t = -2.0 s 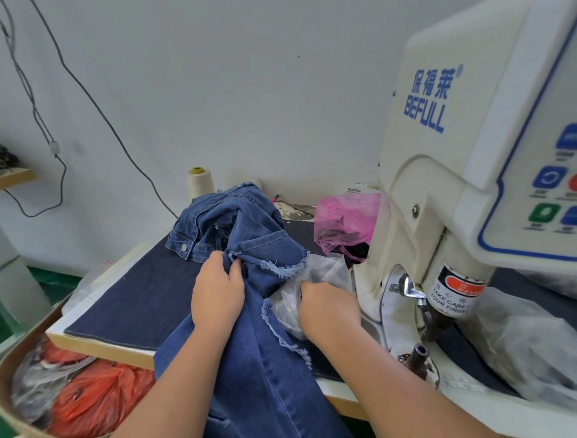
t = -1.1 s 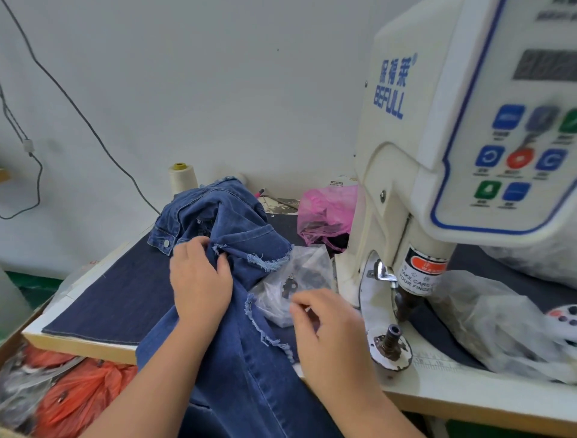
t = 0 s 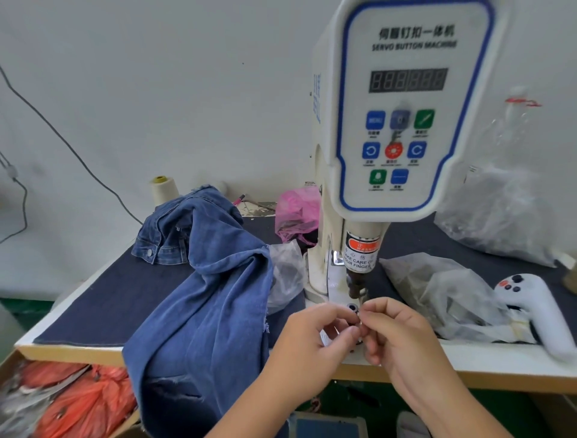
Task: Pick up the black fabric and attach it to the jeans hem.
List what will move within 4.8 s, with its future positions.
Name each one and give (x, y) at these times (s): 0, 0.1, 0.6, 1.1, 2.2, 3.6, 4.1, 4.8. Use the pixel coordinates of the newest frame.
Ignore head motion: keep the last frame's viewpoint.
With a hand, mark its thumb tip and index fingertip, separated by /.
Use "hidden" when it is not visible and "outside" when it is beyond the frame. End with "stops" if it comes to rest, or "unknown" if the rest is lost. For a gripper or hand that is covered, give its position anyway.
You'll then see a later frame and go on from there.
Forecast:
small metal ring fastener: (359, 320) (359, 320) (346, 299) (351, 301) (352, 307) stops
left hand: (361, 329)/(369, 322) (363, 328)/(369, 322) (347, 301)/(350, 310) (352, 299)/(359, 308) (319, 291)/(325, 293) (324, 304)/(330, 309) (358, 312)/(364, 311) (307, 321)/(314, 330)
right hand: (356, 313)/(352, 316) (356, 315)/(353, 318) (371, 301)/(363, 317) (448, 317)/(430, 330) (447, 310)/(447, 324) (351, 308)/(350, 307) (356, 319)/(352, 325) (349, 307)/(349, 307)

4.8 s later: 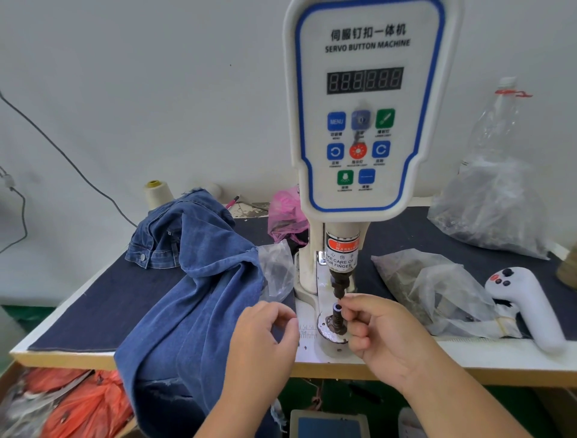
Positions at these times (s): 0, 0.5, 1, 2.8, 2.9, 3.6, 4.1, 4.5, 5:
blue frayed jeans: (203, 303) (203, 303) (211, 312) (209, 298) (209, 298) (209, 298) (209, 317) (212, 320) (239, 316)
black fabric piece: hidden hidden hidden hidden hidden (295, 363) (347, 418) (351, 422) outside
left hand: (294, 321)/(300, 331) (255, 336)/(239, 320) (212, 279)/(206, 293) unknown
right hand: (335, 306)/(335, 306) (347, 312)/(329, 297) (331, 379)/(320, 361) unknown

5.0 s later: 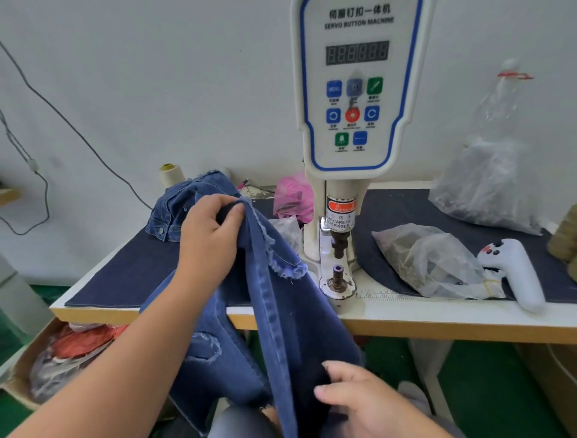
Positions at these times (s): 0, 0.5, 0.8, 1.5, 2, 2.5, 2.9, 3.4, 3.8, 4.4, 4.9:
blue frayed jeans: (248, 289) (250, 284) (251, 316) (272, 321) (261, 312) (262, 341) (268, 321) (268, 323) (265, 324) (267, 326) (266, 334)
black fabric piece: (317, 397) (302, 347) (325, 369) (404, 314) (365, 334) (359, 331) (368, 317) (356, 319) (353, 316) (341, 321) (346, 325)
left hand: (239, 203)/(249, 203) (236, 203)/(243, 200) (288, 259)/(283, 277) (325, 312)/(325, 306) (303, 371)/(324, 346) (318, 284)/(324, 291) (299, 263)/(269, 264) (290, 251)/(263, 260) (293, 257)/(272, 265) (290, 257)/(268, 266) (295, 282)/(316, 245)
right hand: (308, 400)/(302, 382) (296, 338)/(290, 330) (314, 336)/(311, 345) (388, 296)/(382, 285) (363, 317)/(347, 297) (344, 306)/(350, 316) (375, 322)/(369, 323) (369, 315)/(361, 315) (358, 322)/(354, 320) (358, 318)/(345, 319) (352, 324)/(341, 325)

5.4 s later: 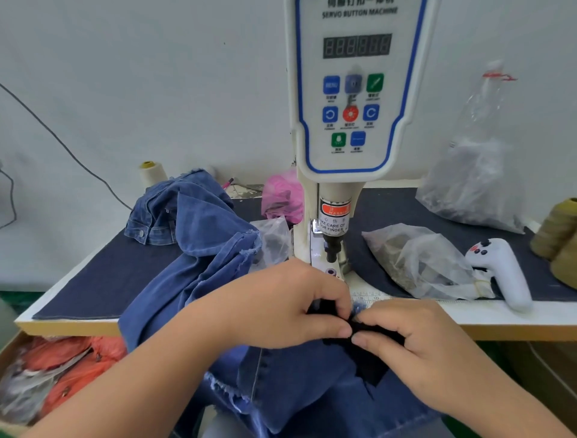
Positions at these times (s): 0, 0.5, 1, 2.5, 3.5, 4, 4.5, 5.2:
blue frayed jeans: (248, 348) (246, 341) (249, 333) (253, 317) stops
black fabric piece: (362, 345) (347, 334) (352, 326) (357, 285) stops
left hand: (349, 325)/(345, 323) (332, 297)/(298, 300) (324, 279)/(298, 282) (318, 268)/(314, 286) (312, 270)/(309, 283) (313, 274)/(309, 285) stops
right hand: (348, 337)/(347, 340) (355, 333)/(398, 349) (372, 324)/(405, 343) (373, 277)/(371, 284) (373, 274)/(367, 282) (375, 277)/(368, 284) stops

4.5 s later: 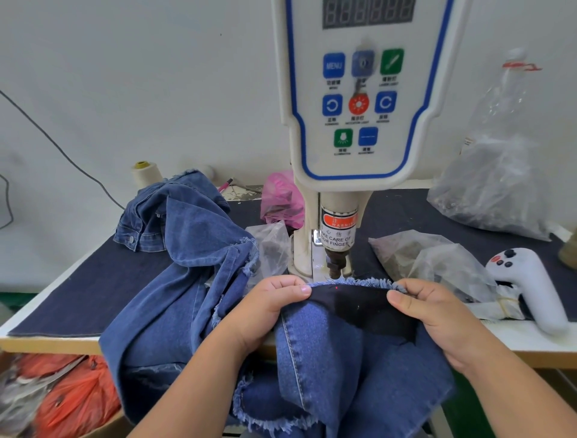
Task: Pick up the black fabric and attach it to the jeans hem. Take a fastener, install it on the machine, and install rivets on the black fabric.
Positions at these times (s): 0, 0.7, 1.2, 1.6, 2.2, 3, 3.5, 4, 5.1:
blue frayed jeans: (248, 332) (247, 335) (245, 337) (246, 337) (230, 385) (180, 292) stops
black fabric piece: (363, 309) (364, 309) (365, 311) (363, 309) (367, 362) hidden hidden hidden hidden
left hand: (313, 293)/(310, 303) (314, 293)/(310, 304) (309, 292)/(310, 304) (309, 291)/(310, 302) (330, 328)/(325, 326) (282, 217)/(290, 217) unknown
right hand: (387, 297)/(376, 301) (388, 295)/(376, 298) (388, 294)/(375, 297) (388, 295)/(376, 298) (379, 348)/(391, 367) (383, 331)/(380, 338) (387, 309)/(389, 319) (387, 308)/(388, 318) (385, 317)/(383, 327)

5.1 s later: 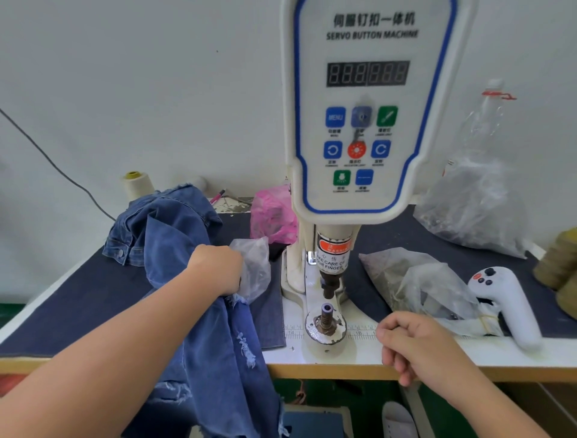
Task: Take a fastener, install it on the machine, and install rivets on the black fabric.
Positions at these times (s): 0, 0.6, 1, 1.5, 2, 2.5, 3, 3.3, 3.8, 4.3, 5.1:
small metal ring fastener: hidden hidden (289, 270) (323, 300) (325, 301) (326, 304) stops
left hand: (229, 273)/(228, 275) (237, 262)/(243, 268) (282, 269)/(281, 279) (325, 298)/(317, 309) (323, 299)/(322, 310) (324, 301)/(315, 308) (320, 295)/(319, 303) (311, 290)/(315, 297) (268, 281)/(273, 283) stops
right hand: (375, 335)/(374, 345) (375, 339)/(373, 346) (376, 338)/(374, 345) (377, 341)/(373, 346) (377, 342)/(373, 345) (377, 344)/(373, 345) (402, 316)/(397, 313) (431, 298)/(420, 302) (417, 288)/(411, 305) (417, 293)/(421, 309) (416, 303)/(419, 312)

